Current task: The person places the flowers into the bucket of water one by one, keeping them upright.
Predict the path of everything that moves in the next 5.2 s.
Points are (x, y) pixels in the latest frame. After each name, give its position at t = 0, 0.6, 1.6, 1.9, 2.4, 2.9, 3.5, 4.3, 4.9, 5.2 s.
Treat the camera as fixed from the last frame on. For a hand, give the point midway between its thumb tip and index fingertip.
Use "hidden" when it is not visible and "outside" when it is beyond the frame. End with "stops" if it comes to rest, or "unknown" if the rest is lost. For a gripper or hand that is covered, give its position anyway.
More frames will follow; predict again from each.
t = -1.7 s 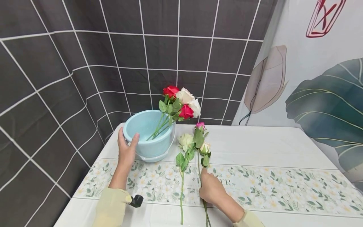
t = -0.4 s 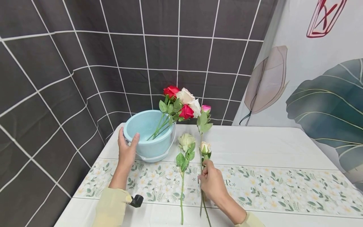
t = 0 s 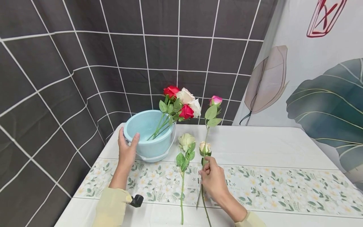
pink rose: (206, 140) (214, 127) (225, 112) (225, 109) (226, 104) (223, 95) (219, 86) (208, 79) (199, 82) (196, 83)
right hand: (204, 166) (206, 156) (211, 135) (210, 133) (206, 126) (202, 118) (195, 111) (183, 107) (178, 110) (176, 112)

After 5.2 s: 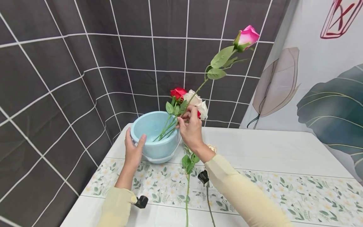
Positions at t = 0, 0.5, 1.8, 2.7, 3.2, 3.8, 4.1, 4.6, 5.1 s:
pink rose: (203, 84) (196, 87) (180, 90) (184, 109) stops
right hand: (183, 113) (179, 117) (172, 125) (176, 135) (190, 143) (202, 154) (206, 162) (209, 179) (212, 185)

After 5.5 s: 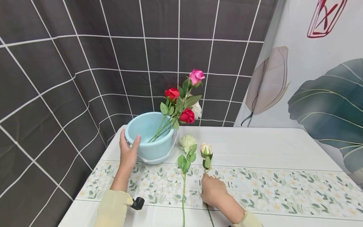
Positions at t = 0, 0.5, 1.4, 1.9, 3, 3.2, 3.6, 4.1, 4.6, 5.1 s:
small cream rosebud: (205, 178) (204, 178) (203, 178) (205, 177) (207, 160) (211, 154) (212, 140) (212, 130) (209, 113) (198, 103)
right hand: (207, 189) (209, 191) (212, 192) (213, 188) (208, 166) (211, 160) (213, 147) (210, 138) (205, 123) (194, 113)

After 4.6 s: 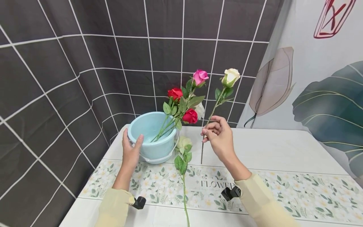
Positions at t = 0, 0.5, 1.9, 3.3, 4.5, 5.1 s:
small cream rosebud: (212, 114) (202, 104) (180, 100) (166, 119) stops
right hand: (208, 124) (197, 114) (172, 110) (162, 125) (178, 158) (186, 176)

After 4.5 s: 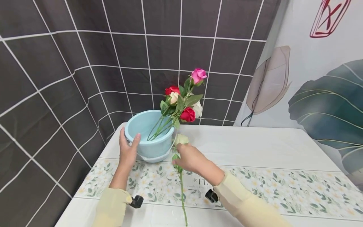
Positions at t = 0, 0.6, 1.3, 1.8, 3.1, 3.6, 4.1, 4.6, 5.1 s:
large pale green rose: (181, 174) (181, 174) (181, 174) (181, 174) (183, 172) (184, 172) (186, 164) (190, 157) (197, 147)
right hand: (176, 157) (184, 174) (185, 185) (183, 193) (188, 179) (190, 182) (190, 175) (192, 166) (197, 157)

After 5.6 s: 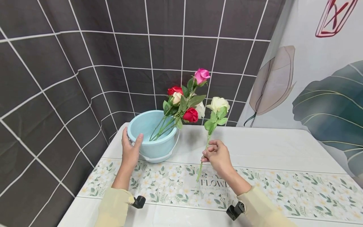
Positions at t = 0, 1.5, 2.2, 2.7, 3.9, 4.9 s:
large pale green rose: (209, 136) (214, 112) (202, 100) (191, 95) (183, 97) (163, 118)
right hand: (208, 148) (207, 124) (194, 112) (185, 108) (177, 109) (167, 126)

